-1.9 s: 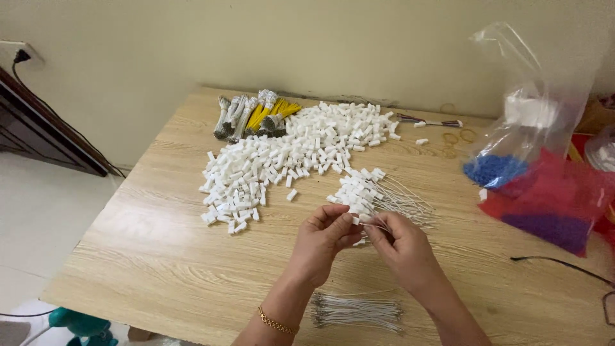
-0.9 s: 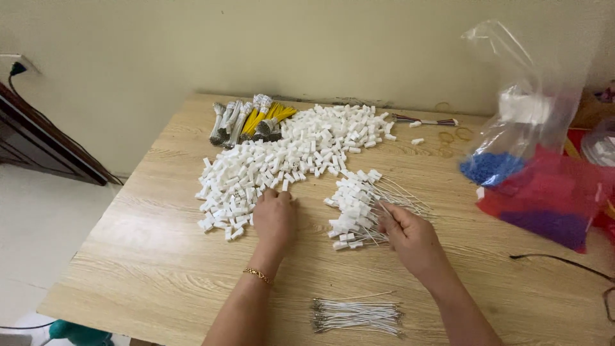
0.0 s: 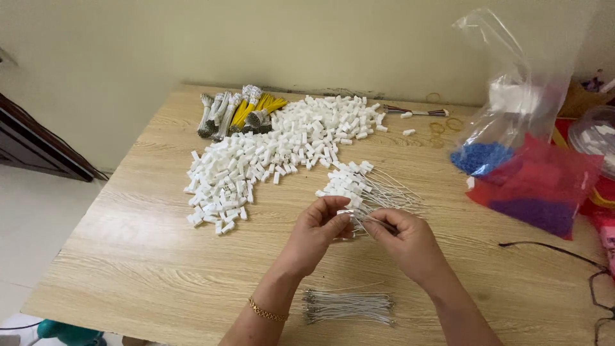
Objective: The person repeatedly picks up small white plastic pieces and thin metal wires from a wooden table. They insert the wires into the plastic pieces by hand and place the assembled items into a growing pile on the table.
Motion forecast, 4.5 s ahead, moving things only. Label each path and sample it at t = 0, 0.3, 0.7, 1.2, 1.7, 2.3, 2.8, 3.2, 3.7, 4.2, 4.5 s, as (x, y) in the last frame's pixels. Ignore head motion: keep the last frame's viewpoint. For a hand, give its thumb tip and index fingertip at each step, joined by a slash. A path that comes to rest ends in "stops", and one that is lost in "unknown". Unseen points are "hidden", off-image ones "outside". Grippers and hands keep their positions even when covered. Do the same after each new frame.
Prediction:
left hand: (344, 214)/(349, 205) (346, 219)/(351, 213) (340, 213)/(348, 209) (344, 214)/(352, 210) (346, 212)/(351, 212) (279, 176)/(274, 174) (310, 197)/(321, 187) (348, 209)/(354, 212) (352, 212)/(359, 211) (343, 208)/(356, 204) (342, 204)/(347, 201)
right hand: (368, 226)/(365, 222) (365, 229)/(365, 227) (367, 229)/(367, 226) (367, 225)/(369, 218) (363, 221)/(363, 221) (371, 218)/(372, 217) (368, 217)/(361, 213) (362, 224)/(360, 223) (367, 218)/(366, 215) (370, 214)/(368, 212) (372, 212)/(371, 209)

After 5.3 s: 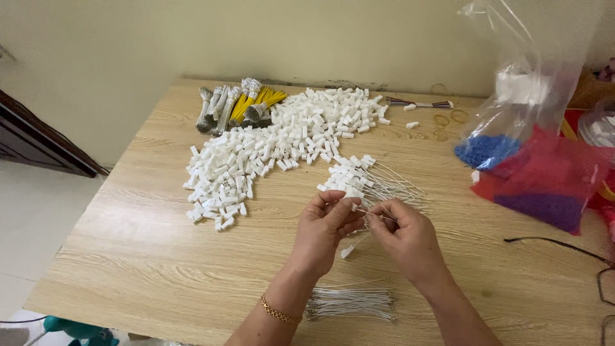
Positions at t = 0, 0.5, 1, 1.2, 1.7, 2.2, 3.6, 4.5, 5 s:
small bunch of thin white wires: (383, 218) (383, 217) (377, 216) (377, 214) (373, 207) (380, 223) (386, 218) (380, 223) (377, 218)
small white plastic connector: hidden hidden hidden hidden hidden (292, 185) (351, 208) stops
left hand: (344, 200)/(343, 196) (350, 205)/(346, 202) (351, 201)/(346, 198) (353, 201)/(349, 198) (285, 172)/(283, 159) (293, 187)/(291, 182) (342, 204)/(352, 209) (338, 199)/(347, 211) (341, 198)/(348, 210)
right hand: (371, 220)/(373, 217) (367, 218)/(370, 211) (365, 216)/(369, 212) (364, 213)/(371, 211) (371, 206)/(367, 203) (363, 223)/(363, 219) (371, 221)/(372, 219) (366, 224)/(366, 216) (368, 222)/(371, 214)

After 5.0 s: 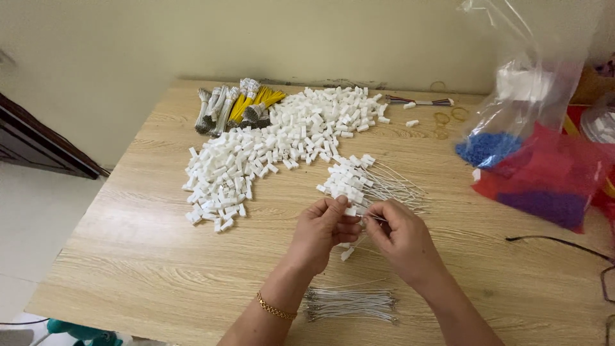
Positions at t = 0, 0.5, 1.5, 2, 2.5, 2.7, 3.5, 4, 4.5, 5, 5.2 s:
bunch of thin white wires with metal tips: hidden hidden hidden hidden hidden hidden hidden hidden (334, 304) (352, 243) (361, 241)
small white plastic connector: hidden hidden hidden hidden hidden hidden hidden hidden hidden (306, 199) (319, 213)
left hand: (340, 199)/(347, 210) (344, 197)/(350, 209) (273, 175)/(275, 172) (308, 186)/(311, 182) (335, 202)/(352, 210) (337, 203)/(352, 211) (347, 202)/(355, 213) (289, 171)/(283, 168) (283, 176)/(282, 173) (308, 200)/(310, 195) (320, 215)/(322, 204)
right hand: (368, 222)/(370, 214) (365, 218)/(368, 214) (373, 216)/(369, 210) (368, 221)/(366, 214) (372, 226)/(371, 218) (372, 229)/(373, 220) (368, 227)/(371, 221) (357, 232)/(360, 222) (327, 312)/(338, 299) (351, 249)/(347, 239) (359, 249)/(357, 242)

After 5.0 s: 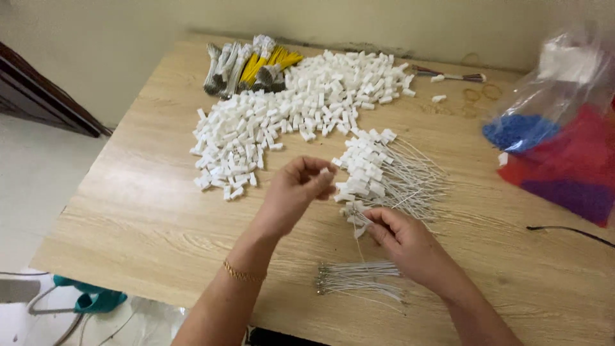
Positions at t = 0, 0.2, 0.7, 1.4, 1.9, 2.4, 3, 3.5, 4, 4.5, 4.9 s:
bunch of thin white wires with metal tips: (370, 221) (379, 220) (393, 211) (404, 203) (408, 204) (402, 208) (405, 204) (399, 204) (397, 188) (416, 193) (415, 200)
small white plastic connector: (325, 172) (338, 187) (359, 205) (362, 195) (369, 195) (371, 197) (378, 193) (375, 195) hidden hidden hidden
left hand: (327, 173)/(329, 168) (340, 189)/(341, 179) (364, 207)/(369, 201) (358, 194)/(367, 185) (359, 188)/(364, 186) (362, 189)/(364, 190) (367, 189)/(369, 188) (367, 189)/(369, 189) (301, 149)/(294, 135) (284, 151)/(282, 146) (368, 188)/(376, 183)
right hand: (369, 228)/(364, 217) (376, 228)/(374, 221) (383, 215)/(376, 216) (394, 206)/(385, 205) (393, 207)/(388, 203) (383, 208)/(388, 207) (391, 202)/(393, 202) (384, 202)/(389, 204) (393, 190)/(389, 186) (401, 196)/(400, 197) (395, 201)/(394, 200)

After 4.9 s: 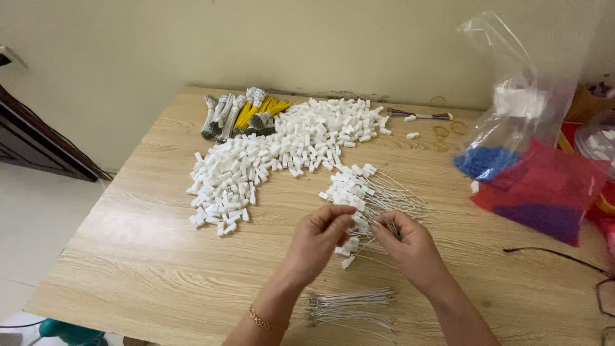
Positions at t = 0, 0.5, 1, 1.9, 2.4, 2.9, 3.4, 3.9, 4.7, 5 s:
bunch of thin white wires with metal tips: (392, 228) (390, 228) (386, 231) (382, 231) (381, 220) (390, 230) (390, 227) (386, 229) stops
small white plastic connector: hidden hidden hidden hidden hidden (294, 212) (306, 213) (343, 227) (349, 228) (349, 228)
left hand: (347, 218)/(355, 213) (358, 222)/(365, 223) (344, 212)/(349, 211) (354, 216)/(353, 217) (288, 202)/(264, 178) (296, 214)/(288, 195) (303, 216)/(299, 209) (339, 233)/(344, 224) (344, 232)/(350, 223) (340, 228)/(346, 222)
right hand: (374, 229)/(374, 229) (373, 229)/(370, 227) (371, 232)/(374, 227) (368, 229)/(374, 227) (382, 219)/(379, 215) (372, 232)/(374, 229) (369, 231)/(367, 225) (368, 236)/(368, 230) stops

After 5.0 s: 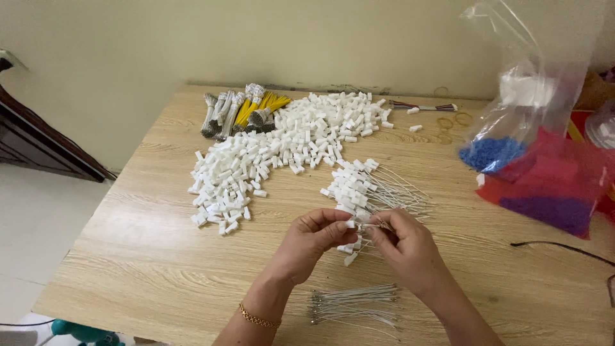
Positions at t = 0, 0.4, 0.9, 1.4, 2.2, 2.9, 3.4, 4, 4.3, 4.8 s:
bunch of thin white wires with metal tips: (384, 229) (381, 234) (378, 212) (387, 221) (387, 226) (383, 226) (383, 226) (381, 209) (384, 214) (382, 226)
small white plastic connector: (259, 193) (259, 193) hidden hidden (354, 217) (360, 219) (360, 217) hidden hidden hidden
left hand: (341, 224)/(347, 218) (348, 223)/(354, 220) (277, 192)/(276, 181) (291, 200)/(289, 194) (343, 210)/(344, 210) (350, 213)/(351, 215) (351, 212)/(349, 211) (247, 226)/(240, 208) (272, 222)/(271, 216) (315, 222)/(319, 213)
right hand: (371, 232)/(370, 224) (366, 235)/(368, 230) (377, 217)/(371, 207) (372, 225)/(373, 223) (372, 230)/(376, 223) (369, 229)/(373, 226) (367, 226)/(369, 224) (378, 215)/(373, 202) (377, 218)/(382, 213) (365, 233)/(365, 232)

